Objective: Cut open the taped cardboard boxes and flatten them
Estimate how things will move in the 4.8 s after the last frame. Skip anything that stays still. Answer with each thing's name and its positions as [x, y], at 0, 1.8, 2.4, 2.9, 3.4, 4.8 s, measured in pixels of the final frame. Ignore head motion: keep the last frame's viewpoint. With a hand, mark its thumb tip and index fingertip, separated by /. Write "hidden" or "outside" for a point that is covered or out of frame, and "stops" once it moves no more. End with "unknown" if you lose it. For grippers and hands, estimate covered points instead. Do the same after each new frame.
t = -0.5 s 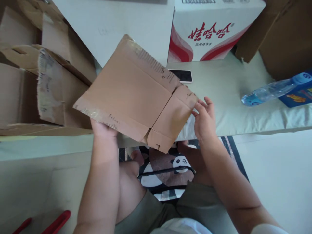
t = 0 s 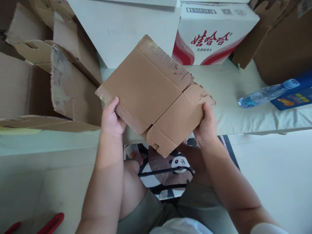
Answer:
flattened brown cardboard box: [154, 98] [255, 37] [252, 45] stops
taped brown cardboard box: [46, 94] [46, 94] [46, 94] [86, 101] [152, 116] [154, 120]
left hand: [116, 94]/[119, 93] [116, 90]/[125, 96] outside/[15, 164] outside [75, 101]/[108, 100] [125, 102]/[130, 98]
right hand: [203, 101]/[195, 100] [244, 54]/[257, 50] [108, 112]/[80, 93] [114, 116]/[112, 104] [175, 116]/[198, 92] [183, 120]/[177, 117]

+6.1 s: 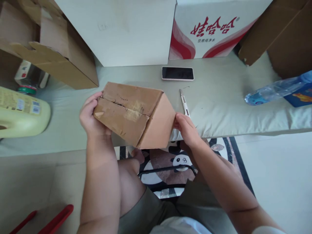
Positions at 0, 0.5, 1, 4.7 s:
taped brown cardboard box: [136, 115] [138, 106] [142, 105] [154, 93]
right hand: [175, 113]/[168, 122] [174, 120]/[168, 107] [172, 123]/[171, 104] [178, 114]/[174, 102]

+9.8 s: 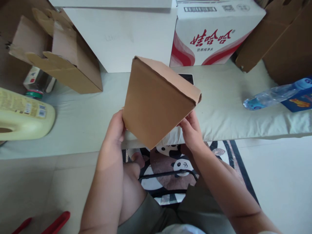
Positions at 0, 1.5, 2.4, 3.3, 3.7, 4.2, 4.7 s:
taped brown cardboard box: [159, 100] [159, 98] [160, 100] [140, 120] stops
left hand: [128, 108]/[130, 114] [139, 111]/[146, 127] [147, 119]/[144, 133] [102, 110]/[103, 94] [116, 110]/[108, 100] [115, 111]/[109, 103] [115, 111]/[109, 103]
right hand: [178, 117]/[180, 111] [181, 120]/[177, 105] [180, 119]/[177, 110] [170, 134]/[163, 126] [167, 131]/[160, 124] [169, 130]/[160, 123] [180, 118]/[182, 109]

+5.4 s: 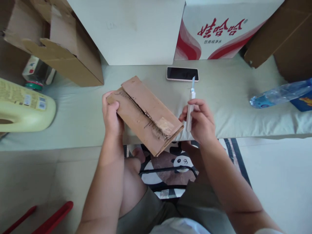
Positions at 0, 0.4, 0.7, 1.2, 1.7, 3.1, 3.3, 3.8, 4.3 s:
white utility knife: [191, 107] [206, 136] [199, 136] [198, 143] [202, 167] [211, 161] [217, 163] [223, 160] [216, 140]
left hand: [117, 104]/[113, 96] [118, 104]/[115, 97] [121, 115]/[109, 99] [158, 149]/[163, 140] [161, 147]/[163, 143] [157, 143]/[163, 142] stops
right hand: [190, 114]/[189, 103] [198, 132]/[187, 135] [180, 132]/[174, 132] [176, 136]/[182, 131] [175, 152]/[180, 150] [187, 137]/[178, 148] [189, 136]/[178, 147] [194, 134]/[183, 148] [191, 124]/[185, 138]

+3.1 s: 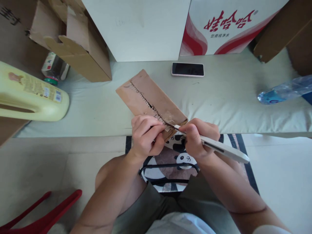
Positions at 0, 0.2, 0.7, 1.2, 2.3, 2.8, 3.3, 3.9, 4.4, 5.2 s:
taped brown cardboard box: [150, 105] [150, 105] [150, 105] [150, 105] [150, 105] [150, 104] [150, 105] [151, 104] [152, 104] [147, 98]
white utility knife: [211, 143] [216, 144] [222, 142] [216, 127] [215, 123] [217, 125] [217, 124] [217, 140] [229, 137] [194, 117]
left hand: [160, 131]/[166, 130] [159, 131]/[165, 130] [159, 131]/[165, 130] [160, 130]/[165, 129] [161, 131]/[165, 129] [161, 131]/[165, 130] [169, 136]/[160, 124] [168, 132]/[164, 129] [170, 133]/[162, 125] [152, 126]/[158, 114]
right hand: [188, 123]/[180, 135] [190, 122]/[181, 135] [196, 121]/[185, 135] [193, 114]/[188, 127] [197, 107]/[190, 124] [194, 110]/[187, 127] [207, 108]/[193, 124] [186, 122]/[184, 136] [204, 120]/[189, 132] [185, 109]/[186, 103]

